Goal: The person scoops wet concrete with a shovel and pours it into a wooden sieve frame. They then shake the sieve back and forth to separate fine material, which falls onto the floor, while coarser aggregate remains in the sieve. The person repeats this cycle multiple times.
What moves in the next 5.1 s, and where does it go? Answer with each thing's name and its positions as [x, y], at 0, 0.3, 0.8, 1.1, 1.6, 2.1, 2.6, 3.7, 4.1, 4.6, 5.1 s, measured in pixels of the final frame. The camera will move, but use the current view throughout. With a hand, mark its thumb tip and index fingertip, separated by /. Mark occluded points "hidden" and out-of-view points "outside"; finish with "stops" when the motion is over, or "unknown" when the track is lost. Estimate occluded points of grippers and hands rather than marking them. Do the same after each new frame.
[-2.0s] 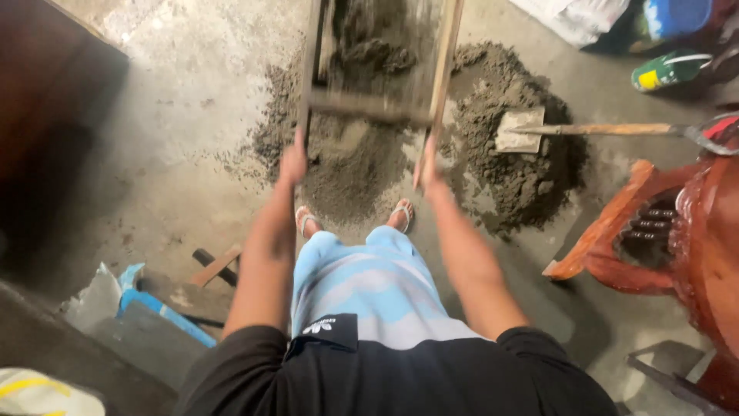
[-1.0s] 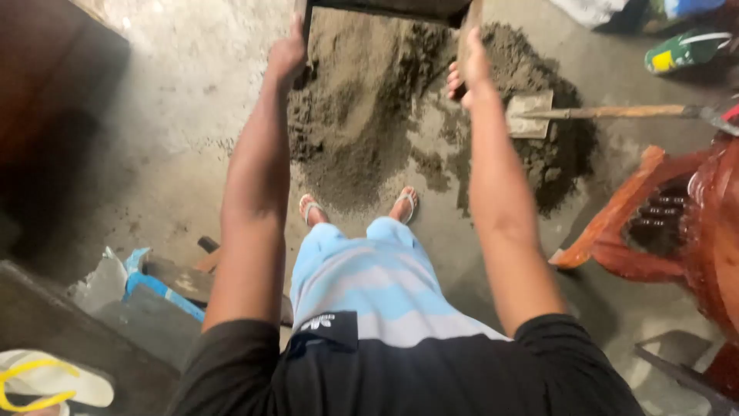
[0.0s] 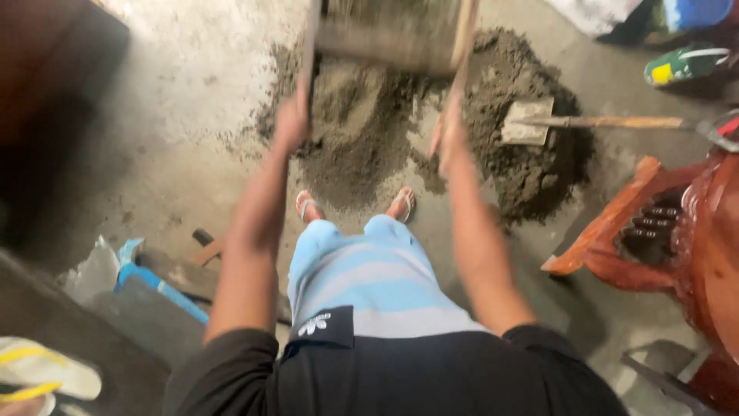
wooden sieve frame: [389, 25] [391, 57] [389, 15] [395, 52] [389, 13] [384, 25] [393, 50] [382, 40] [381, 38] [383, 16] [381, 26]
left hand: [304, 90]/[311, 101] [303, 175]/[305, 183] [298, 106]/[295, 93] [303, 184]/[303, 189] [299, 80]/[307, 104] [305, 112]/[302, 110] [301, 171]/[307, 184] [296, 109]/[298, 123] [293, 124]/[299, 134] [294, 68]/[303, 104] [284, 112]/[289, 133]
right hand: [461, 91]/[442, 101] [430, 182]/[414, 200] [459, 90]/[428, 115] [432, 189]/[414, 210] [459, 91]/[435, 110] [439, 111]/[420, 131] [425, 182]/[411, 200] [437, 128]/[431, 144] [430, 130]/[413, 150] [435, 73]/[414, 108] [414, 131]/[401, 153]

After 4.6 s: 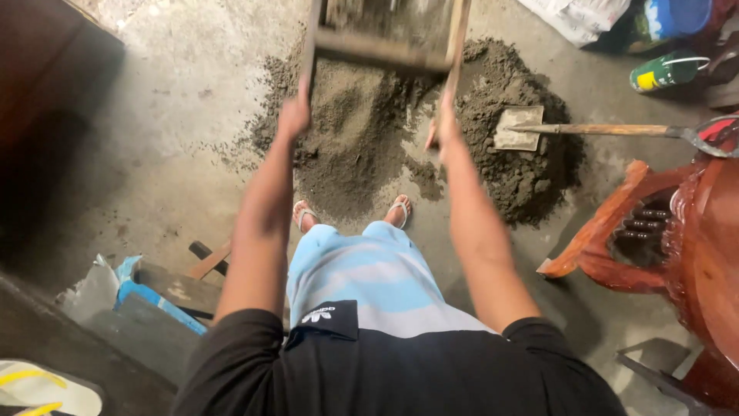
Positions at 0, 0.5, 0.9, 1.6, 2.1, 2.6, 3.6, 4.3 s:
wooden sieve frame: [387, 29] [383, 38] [373, 14] hidden hidden [383, 114] stops
left hand: [307, 85]/[313, 119] [296, 128]/[299, 148] [288, 166]/[271, 160] [281, 246]/[280, 239] [284, 226]/[282, 225] [264, 248]/[265, 242] [397, 240]/[383, 244] [443, 196]/[431, 196]
right hand: [448, 89]/[426, 122] [424, 144]/[411, 166] [379, 122]/[373, 143] [420, 212]/[429, 220] [400, 200]/[405, 206] [411, 223]/[415, 232] [641, 270]/[606, 251] [668, 232]/[646, 229]

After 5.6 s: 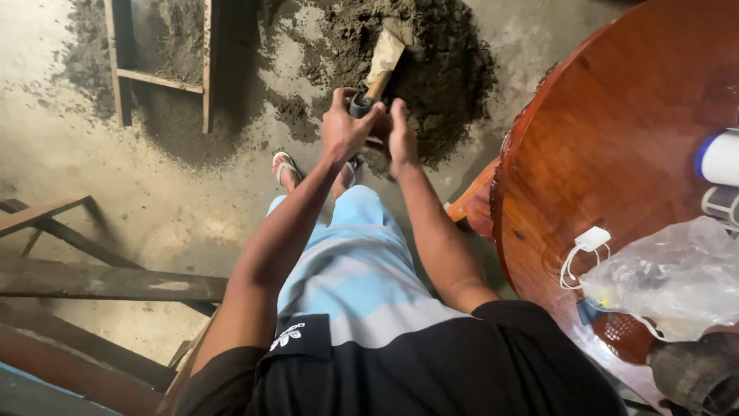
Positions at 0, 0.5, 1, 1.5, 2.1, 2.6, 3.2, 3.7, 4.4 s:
shovel with wooden shaft: [375, 87] [371, 142] [289, 219] [215, 247] [322, 147] [310, 216] [234, 198] [176, 102] [158, 147]
left hand: [387, 105]/[361, 94] [324, 258]/[321, 218] [144, 313]/[145, 311] [115, 322]/[120, 336] [226, 173]/[224, 183] [204, 266]/[206, 279] [60, 297]/[67, 313] [33, 209]/[26, 217] [57, 292]/[45, 286]
right hand: [398, 101]/[369, 122] [381, 113]/[357, 127] [275, 182]/[276, 191] [202, 228]/[203, 234] [304, 121]/[308, 125] [289, 196]/[297, 196] [191, 186]/[192, 177] [93, 77]/[95, 81] [54, 111]/[60, 117]

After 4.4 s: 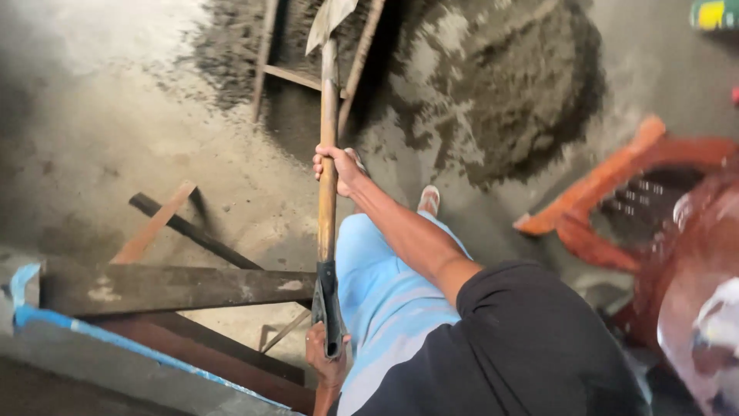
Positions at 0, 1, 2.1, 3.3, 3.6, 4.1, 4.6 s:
shovel with wooden shaft: [328, 162] [407, 113] [355, 194] [418, 109] [491, 122] [574, 146] [603, 154]
left hand: [349, 336]/[328, 328] [348, 156]/[348, 163] [278, 325]/[297, 343] [436, 281]/[429, 290] [559, 253]/[573, 251] [497, 260]/[501, 231] [433, 262]/[409, 255]
right hand: [316, 150]/[320, 156] [405, 107]/[404, 115] [347, 185]/[346, 186] [414, 134]/[414, 141] [487, 133]/[486, 141] [651, 165]/[651, 162] [705, 195]/[686, 189]

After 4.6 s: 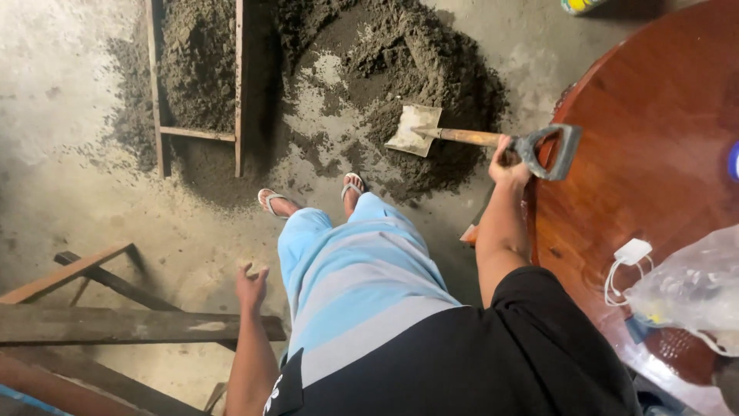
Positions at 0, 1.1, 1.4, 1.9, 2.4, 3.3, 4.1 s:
wooden sieve frame: [199, 60] [199, 60] [199, 60] [199, 60] [199, 60] [188, 60] outside
shovel with wooden shaft: [479, 139] [500, 130] stops
left hand: [267, 260]/[248, 257] [209, 292]/[199, 290] [208, 300]/[209, 300] [148, 246]/[146, 246] [142, 157]/[127, 160] [146, 141]/[152, 149] outside/[40, 123]
right hand: [529, 143]/[515, 142] [245, 155]/[224, 167] [268, 178]/[288, 181] [271, 166]/[292, 165] [225, 150]/[242, 159] [227, 149]/[227, 157] [167, 98]/[168, 129]

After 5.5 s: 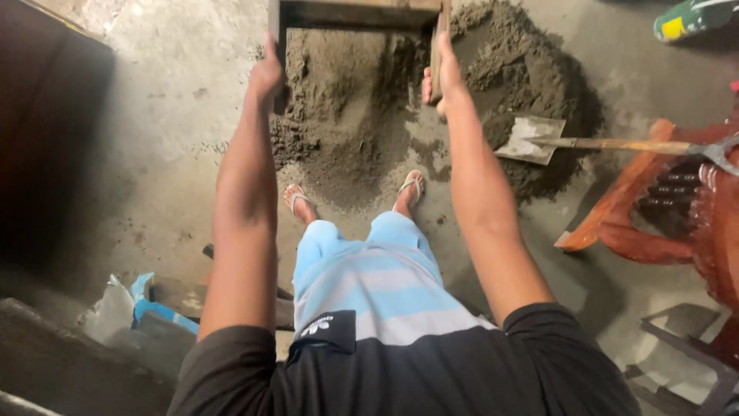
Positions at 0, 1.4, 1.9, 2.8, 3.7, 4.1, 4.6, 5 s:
wooden sieve frame: [360, 14] outside [365, 30] [375, 15] [372, 50] [370, 27] [369, 53] [367, 73]
left hand: [285, 40]/[289, 78] [283, 83]/[288, 98] [298, 173]/[295, 177] [299, 171]/[306, 173] [302, 157]/[300, 151] [286, 66]/[294, 78] [297, 114]/[299, 101] [294, 140]/[291, 121]
right hand: [442, 42]/[420, 82] [430, 80]/[413, 101] [427, 155]/[414, 190] [431, 161]/[418, 183] [431, 142]/[416, 164] [456, 55]/[423, 86] [445, 90]/[429, 118] [441, 117]/[426, 154]

